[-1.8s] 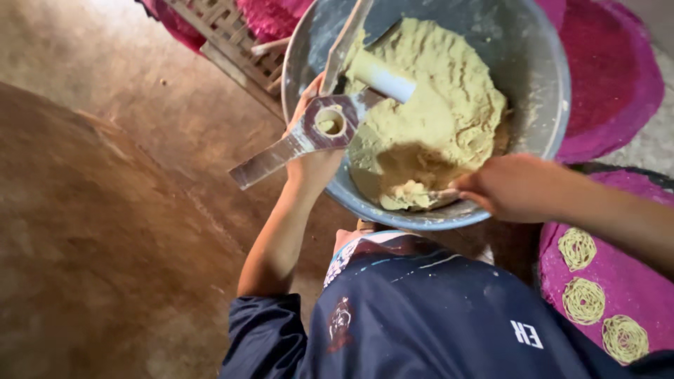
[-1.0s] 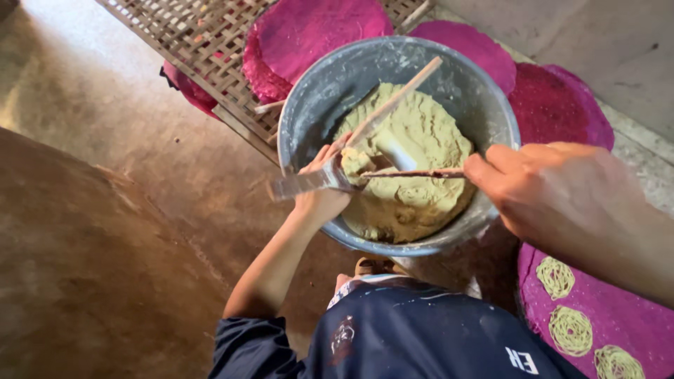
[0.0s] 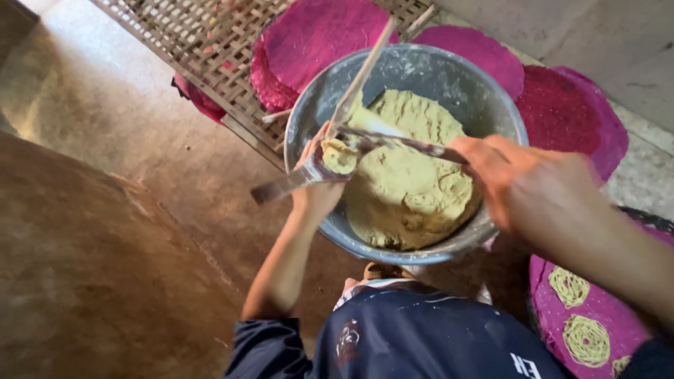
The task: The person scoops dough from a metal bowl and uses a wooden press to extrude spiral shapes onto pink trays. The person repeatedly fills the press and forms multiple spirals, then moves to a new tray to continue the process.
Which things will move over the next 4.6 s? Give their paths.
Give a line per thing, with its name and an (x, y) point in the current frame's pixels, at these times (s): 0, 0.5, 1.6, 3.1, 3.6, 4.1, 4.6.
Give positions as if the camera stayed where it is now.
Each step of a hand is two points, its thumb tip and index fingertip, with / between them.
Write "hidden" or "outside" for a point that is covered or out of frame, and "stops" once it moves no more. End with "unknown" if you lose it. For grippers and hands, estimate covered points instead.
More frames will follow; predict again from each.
wooden dough press: (335, 156) (345, 137) (416, 162) outside outside (648, 284) (623, 269)
flat dough spatula: (406, 143) (405, 144) (420, 184) stops
round pink mat with dough spirals: (621, 307) (621, 307) (621, 307) (545, 279) (542, 272) (642, 257) (642, 257)
round black-rimmed tray: (619, 303) (619, 303) (619, 303) (548, 278) (540, 272) (641, 258) (641, 258)
left hand: (360, 164)/(341, 121) (365, 148)/(350, 119) (398, 208)/(410, 177) (456, 276)/(447, 251) (506, 198)/(507, 184) (619, 196)/(648, 194) (584, 187)/(597, 189)
right hand: (479, 173)/(456, 139) (426, 174)/(417, 144) (481, 181)/(496, 117) outside outside/(635, 342) outside/(622, 349) (665, 308)/(620, 337)

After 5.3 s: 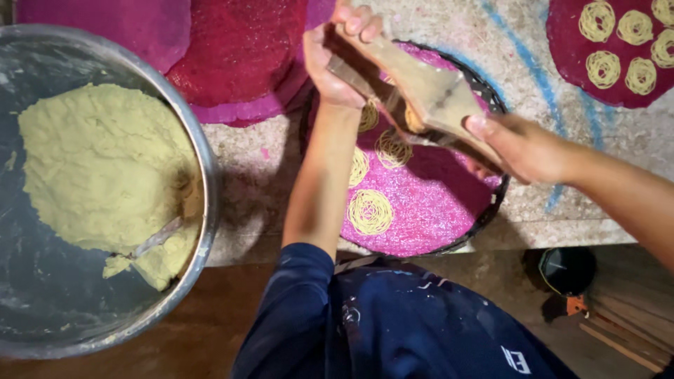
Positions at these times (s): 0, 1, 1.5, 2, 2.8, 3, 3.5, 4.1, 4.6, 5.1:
wooden dough press: (423, 103) (442, 94) (449, 160) (439, 153) (444, 153) (443, 136) (452, 137) (470, 141) (460, 129) (466, 128)
left hand: (320, 28)/(342, 24) (380, 125)/(384, 98) (340, 101)/(388, 79) (345, 89)/(366, 104) (344, 84)/(368, 100) (349, 65)/(380, 69) (391, 170)/(388, 142) (380, 61)/(404, 84) (376, 48)/(398, 73) (381, 45)/(402, 69)
right hand: (470, 119)/(473, 158) (484, 117)/(477, 148) (496, 172)/(483, 213) (477, 168)/(486, 198) (480, 165)/(491, 202) (483, 155)/(485, 183) (490, 164)/(488, 185) (509, 150)/(506, 191) (498, 144)/(498, 177) (508, 141)/(508, 178)

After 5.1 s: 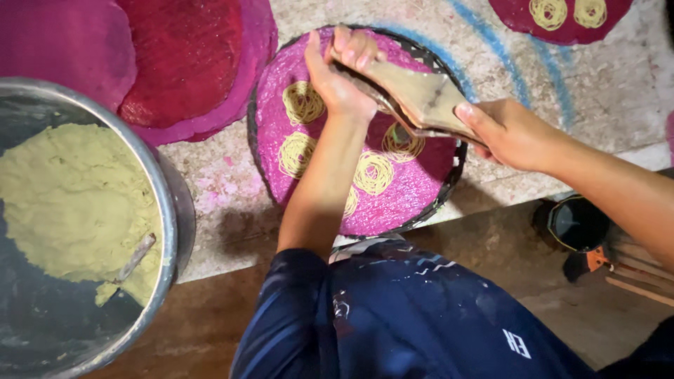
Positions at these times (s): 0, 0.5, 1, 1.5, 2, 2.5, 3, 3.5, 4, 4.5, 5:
wooden dough press: (419, 102) (426, 88) (451, 76) (533, 116) (558, 139) (557, 146) (535, 68) (496, 131) (506, 175) stops
round pink mat with dough spirals: (356, 132) (356, 132) (356, 132) (356, 132) (356, 132) (356, 132) (356, 132) (356, 132) (386, 127) (411, 152) (645, 124)
left hand: (314, 33)/(339, 54) (345, 41)/(378, 43) (379, 152)/(383, 133) (393, 175)/(401, 155) (375, 161)/(375, 141) (353, 167)/(355, 139) (277, 208)/(270, 184) (311, 209)/(312, 197) (319, 193)/(313, 184) (332, 180)/(321, 179) (548, 70)/(541, 66)
right hand: (463, 107)/(476, 145) (469, 102)/(473, 125) (494, 100)/(489, 128) (565, 162)/(509, 157) (576, 187)/(519, 173) (544, 200)/(511, 179) (499, 118)/(504, 117) (481, 169)/(508, 164) (452, 86)/(457, 78) (478, 67)/(481, 65) outside

